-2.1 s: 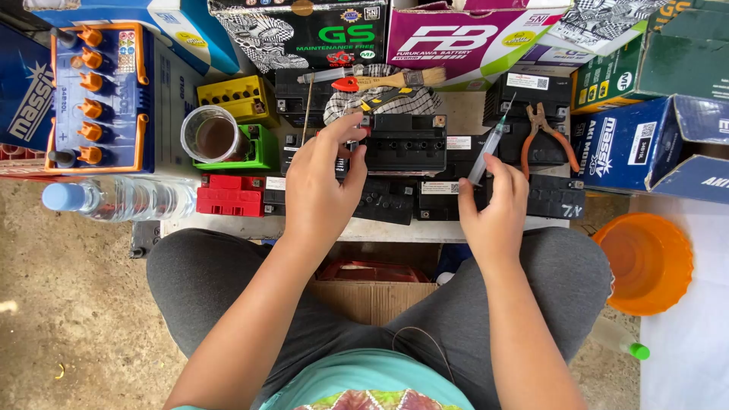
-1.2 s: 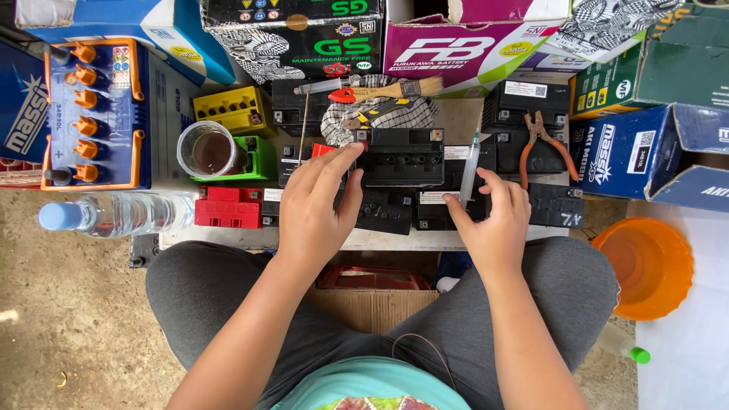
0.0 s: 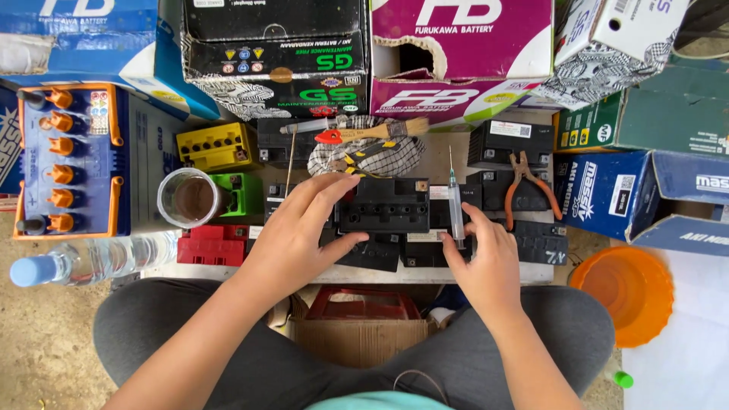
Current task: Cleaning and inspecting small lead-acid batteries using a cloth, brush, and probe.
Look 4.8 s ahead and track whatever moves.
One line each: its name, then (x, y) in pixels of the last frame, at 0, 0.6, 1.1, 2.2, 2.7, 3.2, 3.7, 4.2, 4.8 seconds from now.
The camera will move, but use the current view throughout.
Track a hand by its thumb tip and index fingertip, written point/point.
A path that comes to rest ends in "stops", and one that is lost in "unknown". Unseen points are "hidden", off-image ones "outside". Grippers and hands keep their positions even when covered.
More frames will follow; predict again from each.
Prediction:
left hand: (359, 234)/(357, 178) (362, 235)/(358, 169) (352, 220)/(354, 166) (318, 204)/(340, 185) (317, 207)/(339, 185) (317, 206)/(340, 185) (316, 206)/(337, 185) (330, 207)/(339, 188) (327, 205)/(338, 186)
right hand: (444, 235)/(464, 207) (443, 217)/(472, 189) (472, 141)/(471, 121) (356, 217)/(351, 209) (354, 215)/(352, 208) (354, 215)/(354, 204) (348, 205)/(355, 190) (351, 205)/(362, 188) (348, 205)/(365, 182)

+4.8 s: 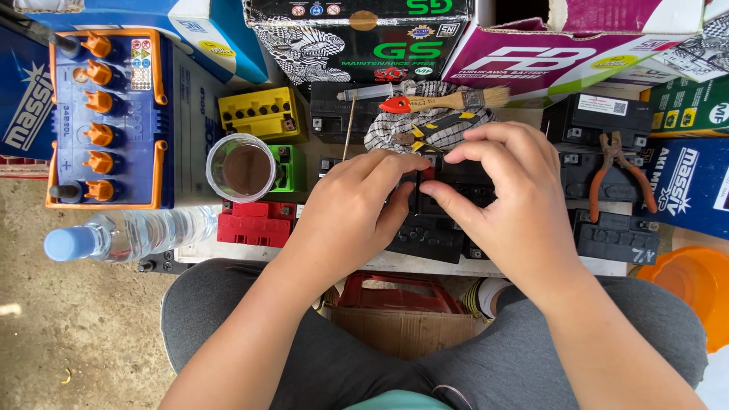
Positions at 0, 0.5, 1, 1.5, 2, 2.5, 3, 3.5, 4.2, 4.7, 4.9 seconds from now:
left hand: (403, 185)/(422, 163) (396, 189)/(430, 182) (405, 186)/(432, 187) (404, 191)/(432, 187) (379, 185)/(411, 175) (370, 215)/(393, 206) (378, 238)/(390, 233) (372, 246)/(391, 240) (379, 239)/(398, 235) (383, 233)/(396, 231) (381, 233)/(395, 232)
right hand: (427, 187)/(452, 160) (454, 273)/(461, 259) (453, 260)/(436, 251) (450, 258)/(432, 251) (463, 203)/(462, 179) (462, 195)/(457, 162) (460, 194)/(457, 145) (463, 200)/(447, 156) (481, 196)/(485, 147) (480, 236)/(480, 225) (440, 309)/(446, 302)

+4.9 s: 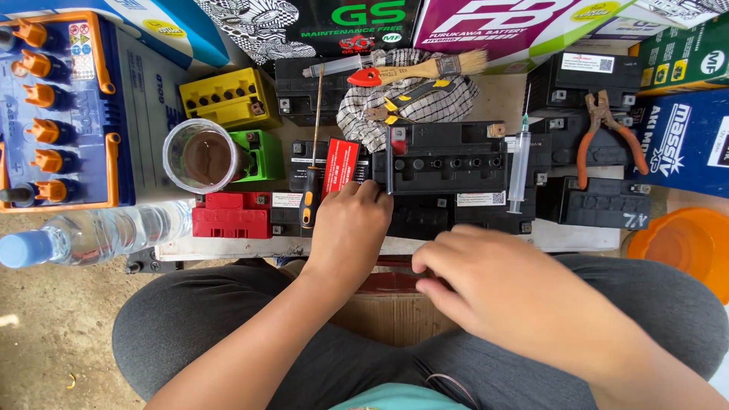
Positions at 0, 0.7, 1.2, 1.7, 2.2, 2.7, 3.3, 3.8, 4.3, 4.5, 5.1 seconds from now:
left hand: (362, 217)/(376, 215) (352, 219)/(371, 214) (390, 229)/(396, 218) (422, 173)/(431, 153) (428, 176)/(435, 151) (422, 177)/(434, 156) (428, 165)/(435, 153) (415, 165)/(436, 149) (406, 172)/(436, 157) (408, 176)/(441, 159) (407, 175)/(442, 163)
right hand: (419, 291)/(427, 283) (420, 280)/(432, 270) (423, 274)/(425, 264) (458, 175)/(456, 151) (448, 173)/(445, 158) (447, 170)/(445, 161) (451, 172)/(451, 161) (465, 167)/(457, 158) (493, 159)/(483, 125) (503, 160)/(488, 123) (459, 308)/(448, 315)

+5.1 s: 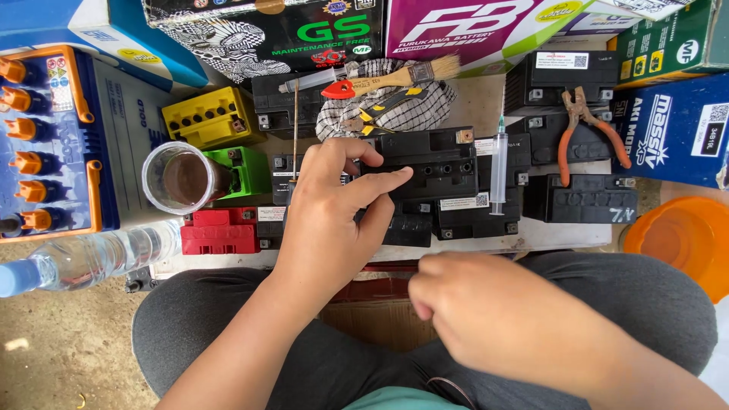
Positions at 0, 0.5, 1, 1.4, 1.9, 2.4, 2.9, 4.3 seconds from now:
left hand: (379, 185)/(410, 172) (380, 185)/(410, 175) (385, 184)/(411, 174) (388, 186)/(412, 178) (379, 186)/(411, 170) (363, 186)/(392, 171) (357, 186)/(386, 176) (375, 183)/(399, 163)
right hand: (443, 314)/(433, 321) (429, 274)/(423, 280) (420, 268)/(419, 272) (417, 267)/(415, 268) (429, 262)/(422, 264) (413, 239)/(400, 215) (414, 225)/(395, 210) (440, 176)/(432, 156)

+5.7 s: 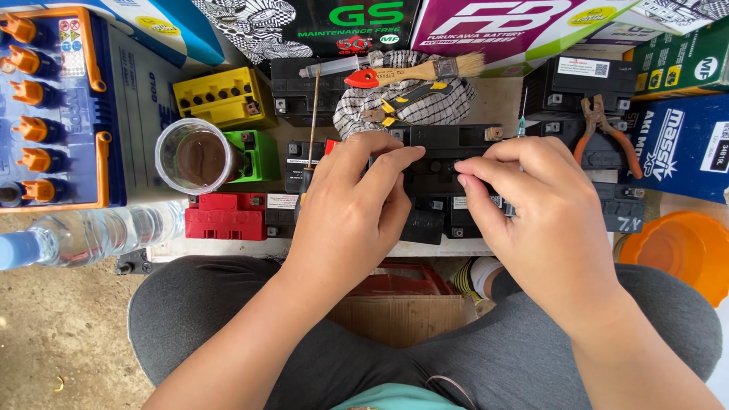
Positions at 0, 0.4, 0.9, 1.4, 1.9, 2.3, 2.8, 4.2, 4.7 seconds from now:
left hand: (392, 176)/(417, 147) (391, 176)/(416, 146) (392, 175)/(418, 145) (392, 174)/(417, 144) (381, 168)/(408, 139) (369, 159)/(396, 127) (376, 165)/(403, 135) (391, 161)/(419, 133) (450, 184)/(461, 164)
right hand: (467, 173)/(461, 163) (466, 174)/(458, 165) (464, 174)/(456, 168) (470, 176)/(458, 166) (426, 223)/(413, 220) (407, 239)/(388, 239) (410, 232)/(386, 235) (486, 173)/(476, 169) (484, 162)/(475, 145)

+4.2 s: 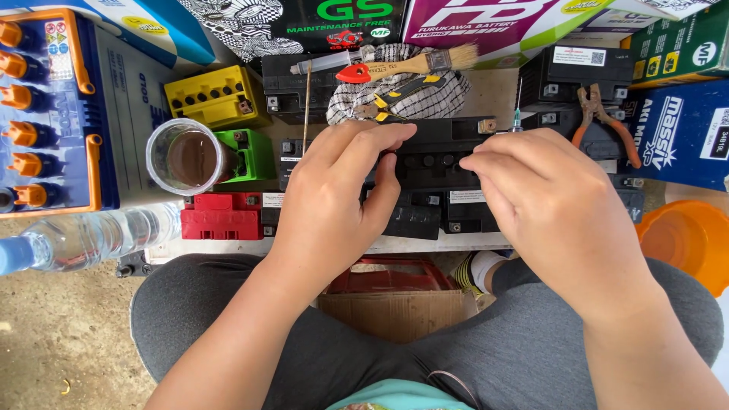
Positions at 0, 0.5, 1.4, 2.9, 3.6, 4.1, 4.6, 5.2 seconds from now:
small black rubber cap: (466, 164) (467, 158) (482, 156) hidden (467, 159) (467, 159) hidden hidden
left hand: (383, 157)/(410, 129) (444, 180)/(453, 160) (463, 159)/(464, 146) (475, 151)/(482, 129) (405, 119)/(411, 80) (331, 131)/(344, 93) (410, 163)/(412, 118) (469, 188)/(476, 149)
right hand: (480, 168)/(469, 163) (477, 157)/(467, 140) (499, 159)/(493, 121) (502, 174)/(499, 151) (488, 173)/(490, 150) (484, 174)/(479, 152) (484, 173)/(466, 159) (562, 138)/(572, 103)

